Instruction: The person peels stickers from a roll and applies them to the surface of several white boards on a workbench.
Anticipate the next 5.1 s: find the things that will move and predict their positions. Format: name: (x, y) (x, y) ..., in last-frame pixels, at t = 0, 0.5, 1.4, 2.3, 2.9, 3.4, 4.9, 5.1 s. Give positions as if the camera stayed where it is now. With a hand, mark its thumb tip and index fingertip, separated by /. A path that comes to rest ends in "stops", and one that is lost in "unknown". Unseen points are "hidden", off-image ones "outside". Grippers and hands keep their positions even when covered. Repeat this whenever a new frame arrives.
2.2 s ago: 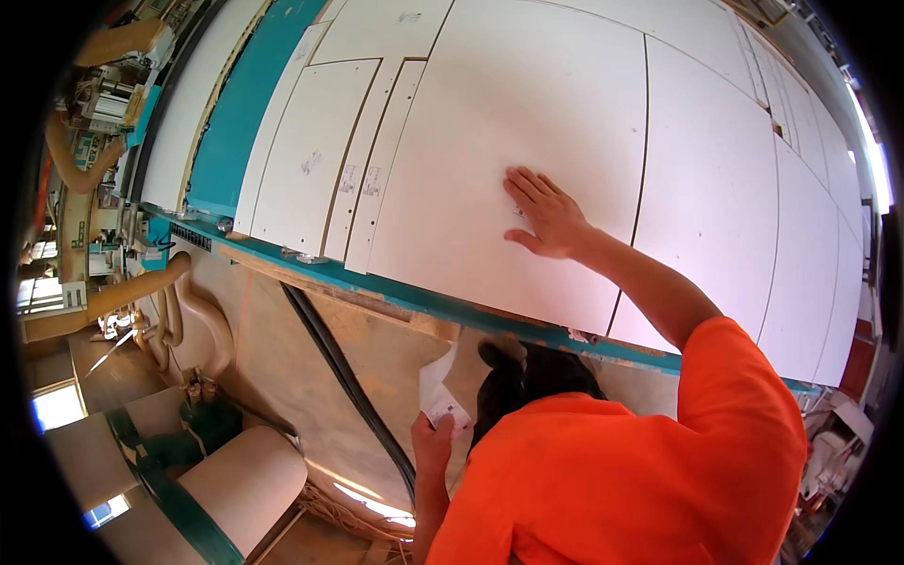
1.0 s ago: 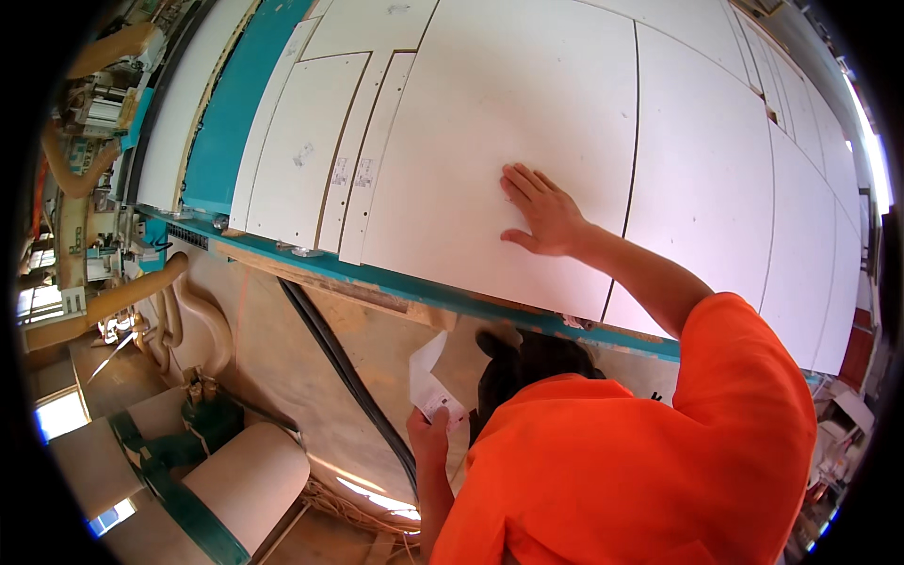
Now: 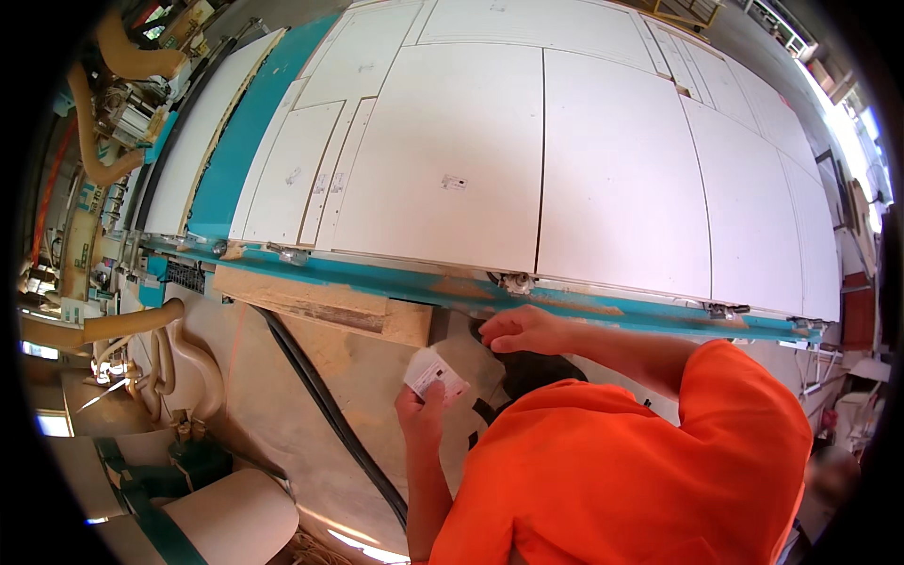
white sticker backing strip: (434, 377) (523, 390) (599, 370) (624, 338) (670, 356) (725, 366) (761, 367) (779, 367)
small white printed sticker: (427, 373) (522, 384) (608, 271) (630, 187) stops
small white printed sticker: hidden hidden hidden (626, 325) (672, 358) (742, 358) (761, 268) (761, 268)
left hand: (436, 382)/(434, 366) (531, 402)/(532, 382) (610, 381)/(606, 376) (624, 343)/(616, 334) (682, 370)/(675, 361) (722, 380)/(717, 378) (763, 375)/(758, 369) (773, 350)/(768, 353)
right hand: (496, 343)/(490, 349) (565, 389)/(560, 372) (616, 277)/(617, 276) (635, 245)/(627, 211) (710, 351)/(714, 332) (738, 358)/(734, 356) (773, 366)/(773, 351) (790, 369)/(790, 362)

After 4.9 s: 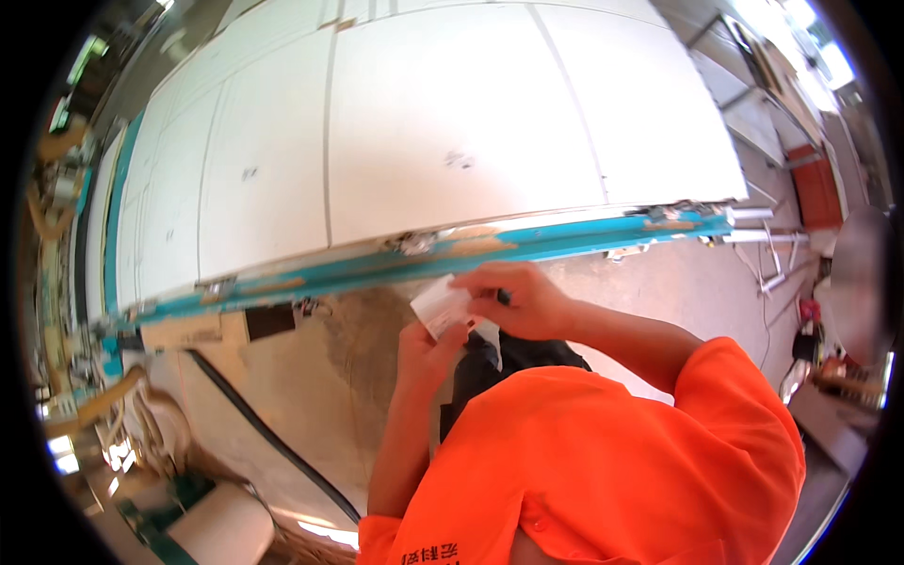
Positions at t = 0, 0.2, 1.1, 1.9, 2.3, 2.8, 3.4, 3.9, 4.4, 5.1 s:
white sticker backing strip: (444, 307) (507, 298) (576, 288) (606, 292) (738, 292) (807, 335) (822, 332) (833, 352) (828, 380) (789, 454)
small white printed sticker: hidden (534, 309) (679, 149) (694, 165) (701, 173) stops
left hand: (458, 318)/(462, 308) (484, 272)/(499, 277) (570, 269)/(562, 279) (610, 285)/(600, 296) (737, 297)/(738, 291) (760, 310)/(755, 305) (817, 324)/(813, 326) (830, 350)/(828, 353) (829, 377)/(826, 379) unknown
right hand: (485, 300)/(467, 277) (541, 298)/(526, 287) (668, 175)/(670, 170) (648, 199)/(655, 165) (745, 298)/(742, 281) (841, 363)/(841, 359) (828, 353)/(830, 350) (833, 356)/(835, 356) (829, 386)/(828, 386) (786, 470)/(781, 474)

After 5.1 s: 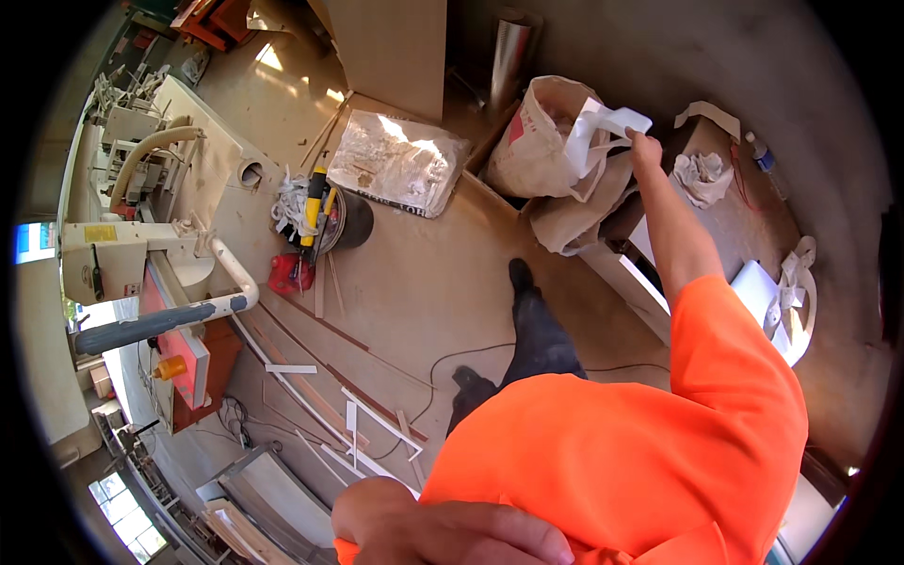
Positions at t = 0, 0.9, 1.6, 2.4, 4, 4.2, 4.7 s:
right hand: (655, 141)/(663, 145) (471, 351)/(464, 336) (417, 494)/(413, 487) (397, 552)/(395, 548) outside outside outside

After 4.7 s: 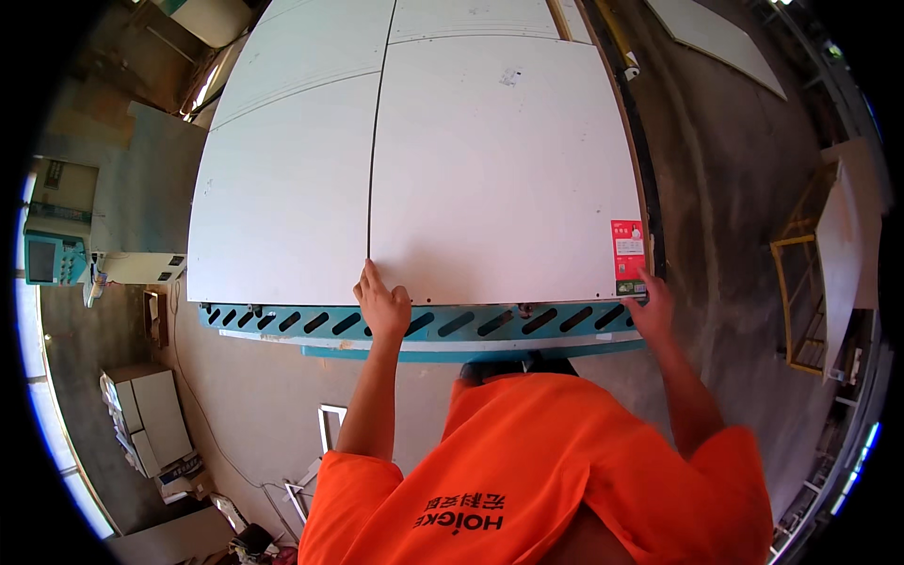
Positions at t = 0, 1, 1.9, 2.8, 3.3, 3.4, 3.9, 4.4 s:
white board with red label: (506, 167) (512, 176) (641, 203) (756, 212) (754, 183) (749, 171) (720, 151) (765, 142)
left hand: (389, 291)/(366, 263) (350, 273)/(351, 279) (502, 171)/(494, 191) (735, 131)/(721, 131) (742, 103)/(732, 106) (738, 95)/(727, 98) (682, 83)/(672, 88) (744, 80)/(735, 82)
right hand: (627, 301)/(640, 270) (645, 269)/(634, 277) (696, 355)/(678, 351) (847, 296)/(847, 293) (798, 265)/(791, 261) (773, 263)/(764, 260) (772, 220)/(764, 223) (797, 227)/(792, 225)

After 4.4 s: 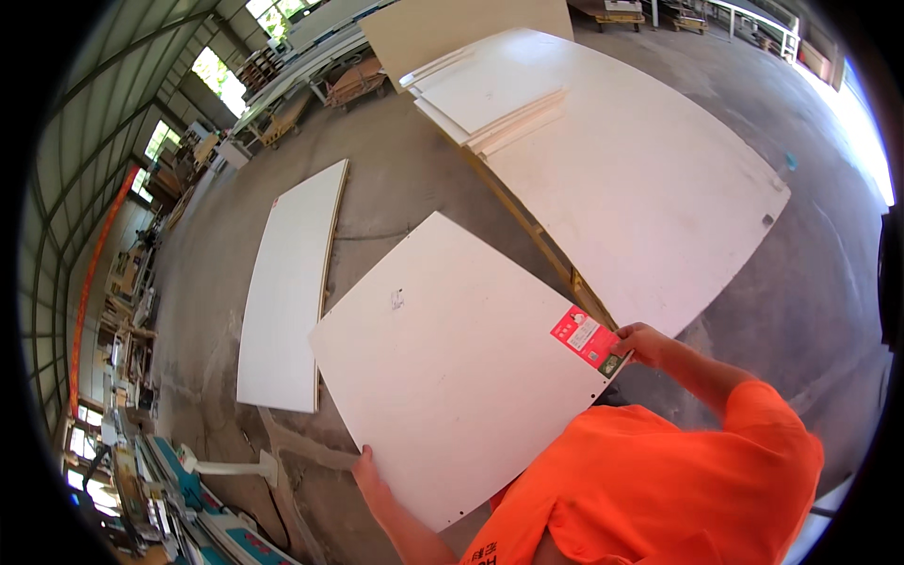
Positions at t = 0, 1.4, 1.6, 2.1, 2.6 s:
white board with red label: (455, 367) (515, 147) (509, 146) (508, 142) (515, 123)
left hand: (367, 446)/(375, 446) (453, 157)/(456, 171) (450, 220)/(440, 231) (427, 333)/(427, 346) (479, 426)/(479, 436)
right hand: (612, 349)/(604, 347) (603, 144)/(604, 146) (590, 194)/(610, 203) (532, 187)/(548, 190) (554, 200)/(569, 190)

